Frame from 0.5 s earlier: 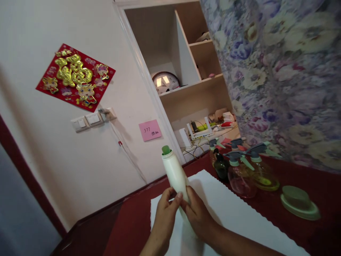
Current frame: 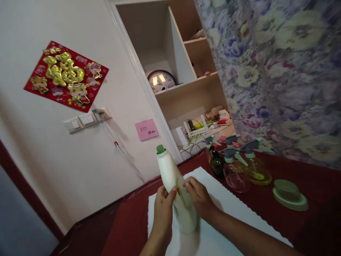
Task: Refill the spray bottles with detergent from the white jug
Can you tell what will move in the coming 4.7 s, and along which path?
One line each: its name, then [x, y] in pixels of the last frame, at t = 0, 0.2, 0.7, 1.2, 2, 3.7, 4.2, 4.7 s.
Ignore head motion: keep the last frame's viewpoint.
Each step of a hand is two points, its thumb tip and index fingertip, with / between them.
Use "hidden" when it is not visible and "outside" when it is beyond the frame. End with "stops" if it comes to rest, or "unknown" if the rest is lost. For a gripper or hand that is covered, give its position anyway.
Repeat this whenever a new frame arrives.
white detergent jug: [177, 191] [176, 192] [167, 181] [174, 185] stops
pink spray bottle body: [236, 176] [236, 176] [236, 176] [236, 176] [236, 176] [238, 176] [239, 175] [202, 190]
gray and green trigger spray head: [232, 154] [232, 154] [232, 154] [232, 154] [232, 154] [230, 153] [227, 152] [186, 163]
left hand: [176, 186]/[175, 188] [175, 186]/[171, 190] [155, 184]/[152, 184] [163, 184]/[161, 183] [162, 185]/[162, 186] [249, 178]/[230, 164] [247, 175]/[231, 162] [208, 194]/[196, 176]
right hand: [187, 183]/[183, 190] [190, 185]/[191, 187] [191, 187]/[192, 183] [189, 184]/[189, 183] [197, 189]/[189, 184] unknown

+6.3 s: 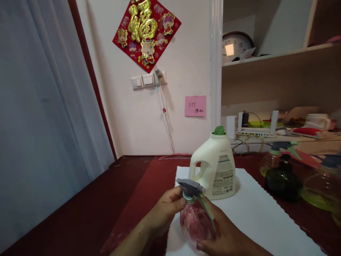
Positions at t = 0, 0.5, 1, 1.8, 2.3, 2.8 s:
pink spray bottle body: [198, 225] [198, 222] [197, 220] [197, 221] [197, 219] [197, 216]
gray and green trigger spray head: [191, 190] [187, 188] [188, 186] [183, 186] stops
left hand: [188, 200]/[195, 188] [193, 209]/[192, 188] [189, 202]/[194, 191] [191, 206]/[191, 189] [191, 202]/[190, 187] [190, 198]/[188, 182]
right hand: [201, 247]/[187, 199] [199, 243]/[189, 192] [199, 241]/[190, 190] [199, 241]/[188, 192] [199, 239]/[190, 193] [196, 238]/[191, 191]

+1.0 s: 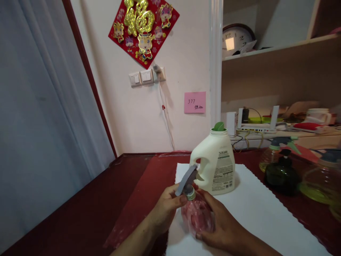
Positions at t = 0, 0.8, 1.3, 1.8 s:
left hand: [188, 198]/[194, 188] [191, 202]/[190, 186] [191, 198]/[189, 183] [189, 195]/[188, 178]

